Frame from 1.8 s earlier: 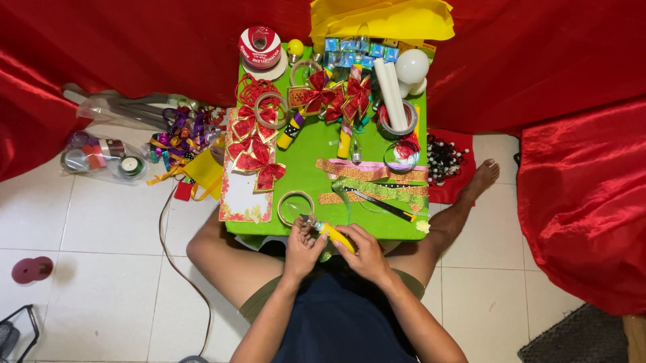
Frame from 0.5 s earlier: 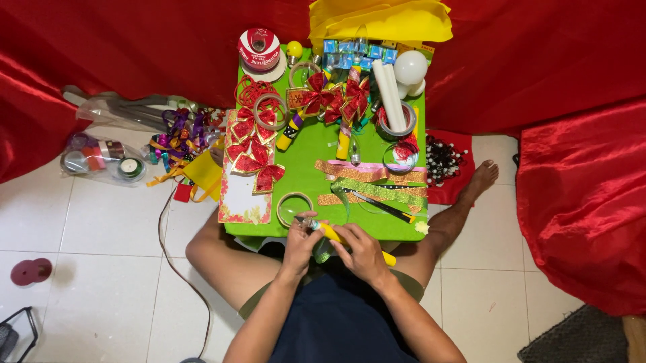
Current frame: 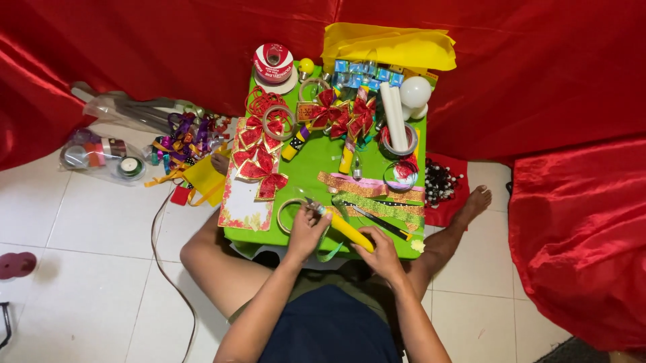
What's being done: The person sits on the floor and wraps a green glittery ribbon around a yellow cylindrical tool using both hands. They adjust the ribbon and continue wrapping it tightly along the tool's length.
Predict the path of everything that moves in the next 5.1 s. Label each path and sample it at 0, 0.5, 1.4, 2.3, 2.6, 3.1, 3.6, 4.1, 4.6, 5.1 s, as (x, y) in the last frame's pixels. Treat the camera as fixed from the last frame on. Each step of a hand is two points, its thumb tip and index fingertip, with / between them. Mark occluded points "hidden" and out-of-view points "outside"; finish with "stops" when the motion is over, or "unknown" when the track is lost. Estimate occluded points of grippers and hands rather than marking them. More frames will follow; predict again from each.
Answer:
yellow cylinder with clear bulb tip: (340, 225) (342, 220) (351, 224) (351, 225) stops
left hand: (331, 218)/(320, 205) (333, 216)/(326, 208) (336, 227)/(333, 219) (337, 228)/(338, 229) stops

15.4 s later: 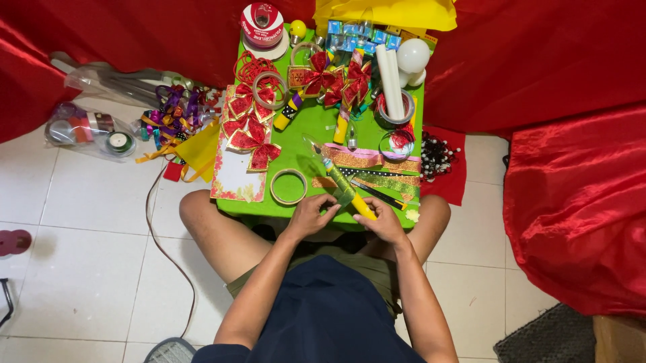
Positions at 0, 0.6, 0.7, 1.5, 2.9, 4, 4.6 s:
yellow cylinder with clear bulb tip: (346, 189) (349, 187) (349, 187) (348, 186) (347, 186) (327, 220) (326, 228)
green glittery ribbon: (345, 194) (347, 194) (347, 194) (347, 195) (347, 194) (341, 206) (341, 211)
left hand: (338, 207)/(337, 204) (338, 208)/(337, 204) (338, 208)/(337, 204) (338, 208)/(337, 206) (338, 208)/(338, 205) (318, 218)/(321, 207) (319, 229)/(322, 218)
right hand: (355, 218)/(358, 202) (355, 218)/(359, 201) (354, 220)/(359, 200) (354, 221)/(359, 199) (356, 211)/(355, 201) (346, 236)/(347, 218) (355, 223)/(348, 208)

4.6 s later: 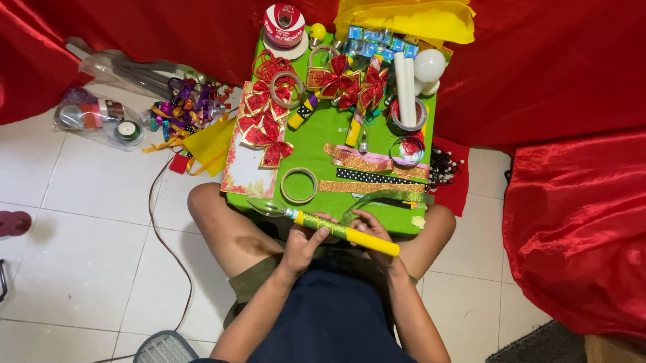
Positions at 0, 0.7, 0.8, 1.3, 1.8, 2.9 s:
green glittery ribbon: (349, 214) (354, 207) (354, 208) (352, 206) (357, 210) (377, 221)
right hand: (361, 226)/(354, 211) (342, 240)/(344, 226) (342, 239)/(343, 223) (342, 238)/(342, 228) (363, 225)/(352, 210) (397, 246)/(377, 229)

